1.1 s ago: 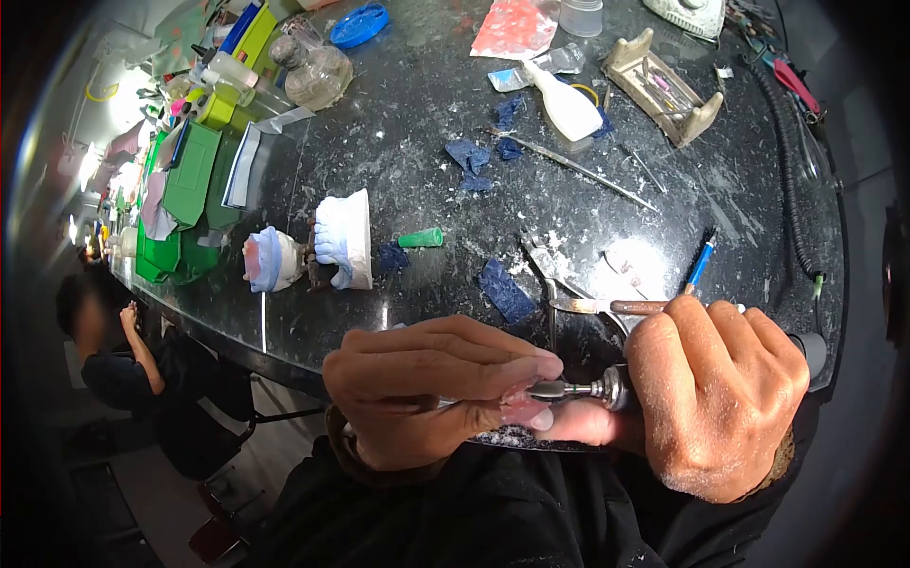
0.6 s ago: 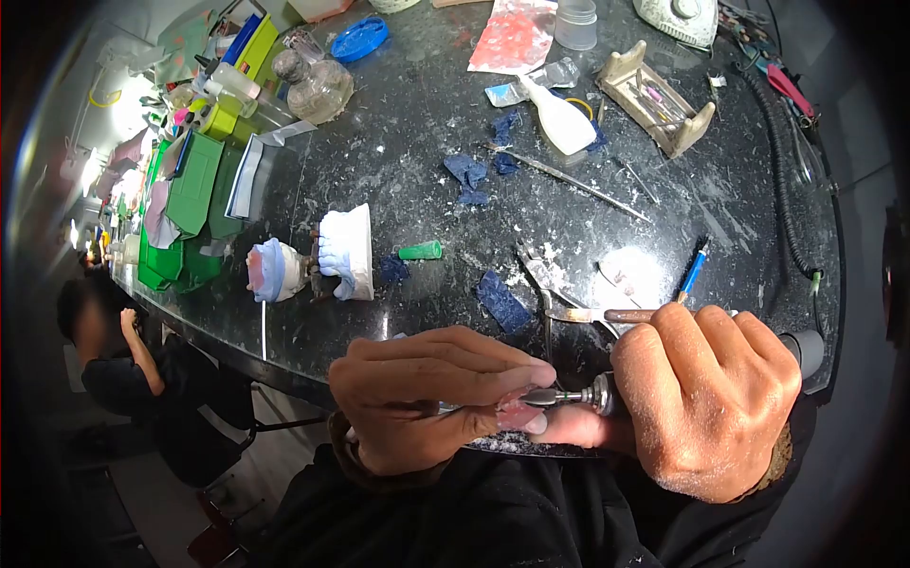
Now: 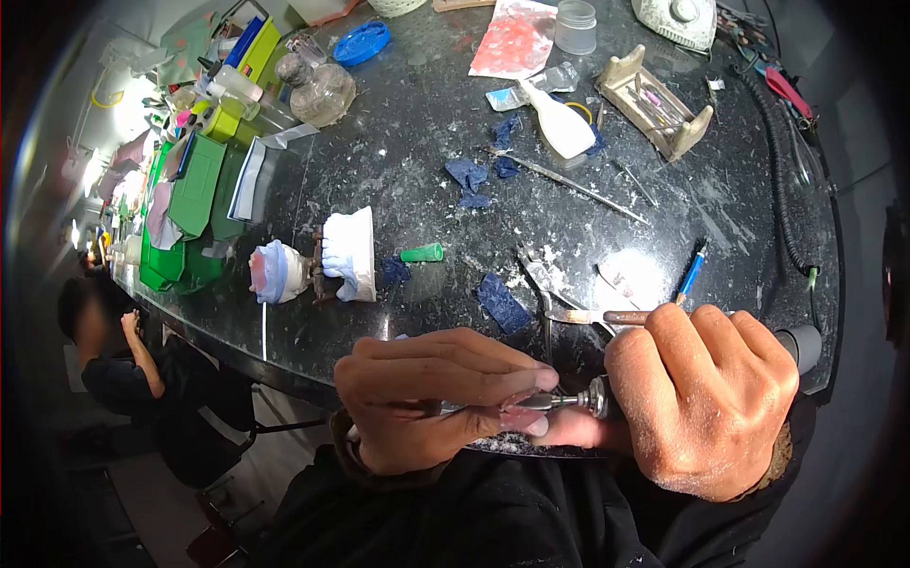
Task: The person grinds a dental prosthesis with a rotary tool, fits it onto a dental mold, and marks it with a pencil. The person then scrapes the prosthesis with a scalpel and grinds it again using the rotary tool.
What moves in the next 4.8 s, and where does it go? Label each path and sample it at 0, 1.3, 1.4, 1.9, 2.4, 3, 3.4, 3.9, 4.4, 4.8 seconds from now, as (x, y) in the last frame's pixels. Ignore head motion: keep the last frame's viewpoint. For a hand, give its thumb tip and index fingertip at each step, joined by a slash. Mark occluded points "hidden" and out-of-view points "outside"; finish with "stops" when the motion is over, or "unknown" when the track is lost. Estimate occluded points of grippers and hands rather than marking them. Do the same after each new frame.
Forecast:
pink dental prosthesis: (519, 417) (519, 419) (519, 419) (488, 418) (508, 427) (515, 434) (519, 426) (522, 417) (523, 424) (527, 414)
rotary tool handpiece: (628, 395) (644, 391) (641, 390) (681, 395) (684, 443) (689, 490) (688, 479) (676, 460) stops
left hand: (532, 409)/(537, 381) (529, 407)/(521, 387) (529, 405)/(521, 388) (519, 406)/(492, 383) (515, 413)/(492, 414) (525, 474)/(505, 403) (470, 437)/(495, 422) (475, 437)/(499, 416) (493, 452)/(492, 413) (538, 428)/(484, 442)
right hand: (545, 415)/(655, 368) (554, 407)/(667, 365) (554, 406)/(662, 362) (572, 420)/(697, 365) (558, 446)/(573, 403) (568, 447)/(566, 414) (574, 435)/(567, 404) (552, 409)/(568, 372) (557, 419)/(567, 382) (560, 407)/(575, 383)

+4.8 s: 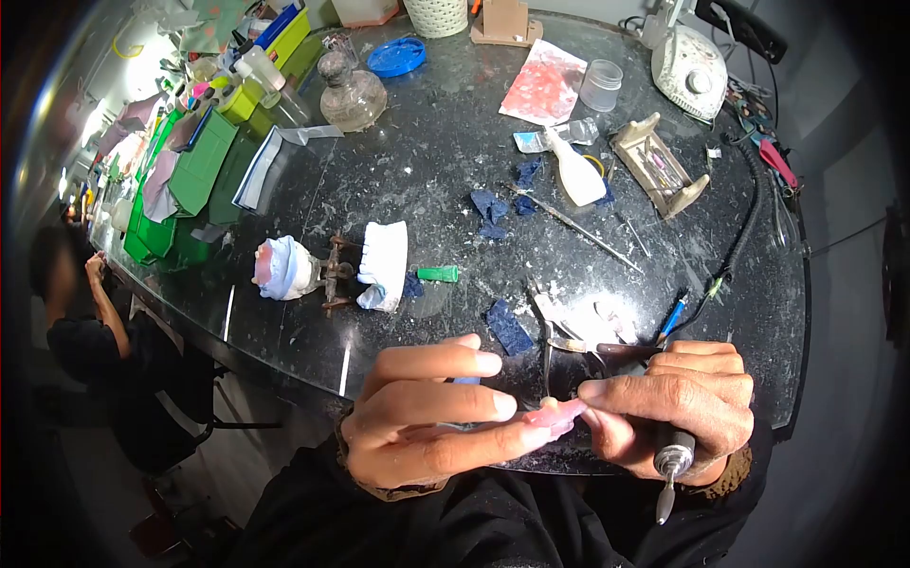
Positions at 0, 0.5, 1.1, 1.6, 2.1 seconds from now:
pink dental prosthesis: (555, 417) (553, 427) (541, 448) (519, 445) (530, 440)
rotary tool handpiece: (678, 449) (680, 448) (642, 449) (651, 402) (612, 437)
left hand: (553, 435)/(521, 441) (554, 442)/(510, 425) (561, 461)/(516, 446) (521, 443)/(506, 441) (514, 429)/(517, 442)
right hand: (585, 411)/(601, 390) (585, 418)/(601, 397) (560, 436)/(575, 412) (561, 456)/(644, 392) (532, 476)/(620, 426)

